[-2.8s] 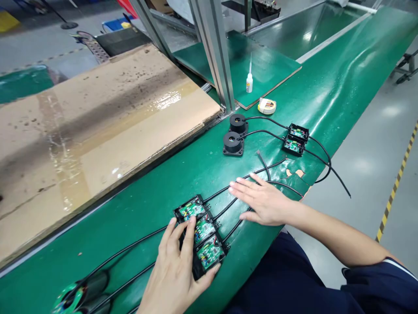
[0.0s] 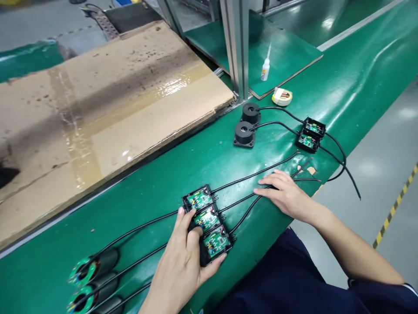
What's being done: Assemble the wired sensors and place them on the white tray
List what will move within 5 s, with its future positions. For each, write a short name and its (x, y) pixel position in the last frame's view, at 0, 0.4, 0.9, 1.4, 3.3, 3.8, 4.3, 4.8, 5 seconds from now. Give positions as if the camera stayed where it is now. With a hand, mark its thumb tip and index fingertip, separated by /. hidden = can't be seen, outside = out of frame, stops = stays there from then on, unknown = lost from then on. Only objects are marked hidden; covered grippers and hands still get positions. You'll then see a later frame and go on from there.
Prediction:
left hand: (222, 249)/(204, 235) (222, 249)/(204, 235) (223, 250)/(203, 236) (222, 250)/(204, 235) (221, 249)/(203, 236) (231, 251)/(208, 232) outside outside outside
right hand: (267, 192)/(256, 191) (276, 187)/(268, 181) (291, 176)/(272, 177) (291, 189)/(277, 179) (278, 191)/(286, 163) (283, 183)/(287, 157) (199, 238)/(154, 234) outside outside

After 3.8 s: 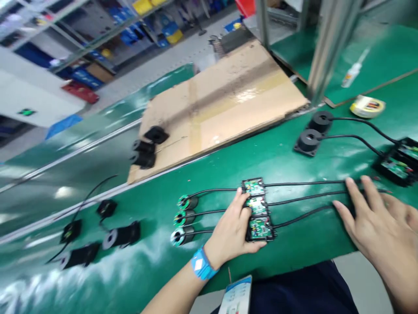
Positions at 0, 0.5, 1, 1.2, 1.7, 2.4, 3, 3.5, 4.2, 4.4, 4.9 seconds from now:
black flanged sensor housing: (142, 160) (142, 160) (140, 155) (143, 163) (164, 207) (159, 217) stops
black flanged sensor housing: (156, 135) (156, 135) (154, 130) (159, 132) (172, 188) (165, 193) stops
black flanged sensor housing: (144, 148) (144, 148) (144, 148) (144, 148) (144, 148) (138, 144) (153, 147) (204, 170) (201, 174) stops
black notched ring cap: hidden hidden hidden hidden hidden (151, 181) (201, 135) (211, 124) stops
black notched ring cap: hidden hidden hidden hidden hidden hidden hidden hidden (195, 163) (220, 123) (223, 125)
left hand: (268, 244)/(254, 217) (158, 181)/(136, 167) (144, 152)/(138, 152) (151, 165)/(144, 167) (174, 211)/(159, 206) (119, 146)/(119, 147) (152, 150)/(145, 145) (203, 185)/(194, 169) (208, 139)/(203, 133) (195, 143)/(184, 122) (197, 254)/(174, 207)
right hand: (343, 207)/(360, 179) (249, 218)/(227, 199) (150, 135)/(146, 123) (155, 141)/(154, 134) (168, 198)/(157, 192) (153, 199)/(151, 186) (195, 142)/(203, 138) (202, 165)/(201, 150) (196, 176)/(198, 164) (212, 129)/(222, 126) (255, 237)/(242, 213)

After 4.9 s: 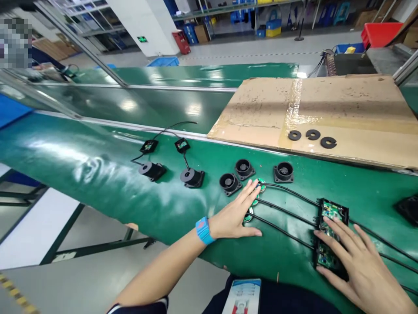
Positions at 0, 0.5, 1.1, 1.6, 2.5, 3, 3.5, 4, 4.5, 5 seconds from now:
round green-topped sensor with cable and circuit box: (248, 215) (248, 214) (254, 228) (241, 240) (245, 238) (243, 237) (247, 237) stops
black flanged sensor housing: (229, 183) (229, 190) (235, 233) (238, 239) (242, 239) (245, 238) (246, 237) stops
left hand: (261, 244)/(261, 189) (237, 198)/(230, 181) (247, 253)/(234, 213) (251, 255)/(239, 220) (252, 255)/(242, 224) (252, 257)/(246, 235) (252, 266)/(245, 217) (241, 253)/(238, 211) (242, 227)/(234, 196) (248, 179)/(242, 154)
right hand: (322, 268)/(319, 236) (248, 230)/(248, 208) (252, 242)/(255, 216) (238, 254)/(241, 231) (253, 262)/(250, 216) (265, 253)/(264, 252) (265, 233)/(261, 223) (267, 224)/(265, 217) (265, 226)/(265, 211) (253, 204)/(256, 187)

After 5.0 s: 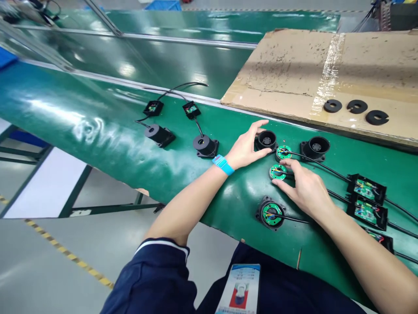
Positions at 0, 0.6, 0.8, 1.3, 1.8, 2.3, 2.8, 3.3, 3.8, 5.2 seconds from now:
round green-topped sensor with cable and circuit box: (278, 173) (313, 173) (300, 175) (284, 182) stops
round green-topped sensor with cable and circuit box: (283, 153) (283, 153) (283, 153) (283, 153) (283, 153) (283, 153) (283, 153) (283, 153) (284, 153) (314, 152)
black flanged sensor housing: (265, 141) (266, 180) (273, 180) (275, 183) (275, 182) (276, 183) (281, 185) stops
left hand: (271, 153)/(267, 123) (268, 198)/(271, 166) (274, 194)/(278, 171) (288, 197)/(281, 175) (286, 194)/(279, 175) (284, 194)/(280, 175) (290, 200)/(285, 174) (284, 196)/(281, 158) (296, 130)/(314, 124) (312, 163)/(315, 153)
right hand: (275, 180)/(280, 163) (308, 183)/(318, 160) (295, 184)/(303, 161) (274, 195)/(285, 171) (280, 189)/(284, 167) (286, 193)/(279, 166) (299, 182)/(299, 183) (286, 189)/(285, 178) (279, 164)/(279, 144) (313, 161)/(315, 150)

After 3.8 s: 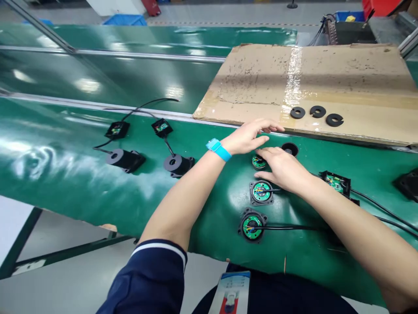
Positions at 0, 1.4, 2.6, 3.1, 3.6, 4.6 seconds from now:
round green-topped sensor with cable and circuit box: (253, 227) (253, 227) (269, 203) (274, 202) (299, 223) (295, 231)
round green-topped sensor with cable and circuit box: (260, 161) (287, 157) stops
black flanged sensor housing: (252, 226) (252, 226) (268, 205) (272, 203) (292, 223) (289, 232)
black flanged sensor housing: (289, 150) (286, 159) stops
left hand: (266, 139)/(282, 133) (286, 169)/(287, 158) (273, 213)/(274, 175) (283, 216)/(280, 193) (302, 240)/(308, 207) (301, 246)/(292, 231)
right hand: (257, 173)/(254, 154) (286, 166)/(287, 156) outside outside/(417, 221) outside unknown

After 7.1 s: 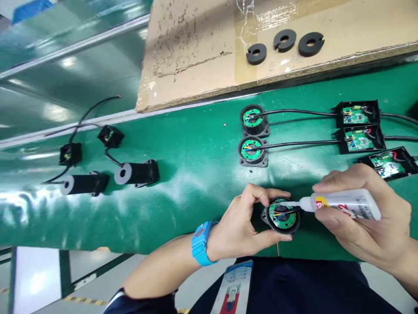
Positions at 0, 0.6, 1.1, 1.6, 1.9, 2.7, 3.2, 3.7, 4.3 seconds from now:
black notched ring cap: (256, 53) (256, 53) (259, 53) (217, 99) (240, 195) (276, 206) (243, 201) (271, 216) (273, 217)
small white glue bottle: (341, 205) (413, 140) outside outside (393, 6) stops
left hand: (294, 246)/(267, 210) (255, 165)/(235, 149) (263, 61)/(258, 56) (220, 109)/(222, 112) (249, 233)/(240, 201) (312, 252)/(274, 214) (246, 211)/(244, 205) (295, 240)/(268, 221) (296, 237)/(270, 225)
right hand: (311, 215)/(318, 193) outside/(403, 135) outside (393, 11)/outside (320, 198)/(313, 184) (314, 222)/(318, 225) (316, 226)/(318, 227) (321, 227)/(305, 215) (321, 220)/(307, 209)

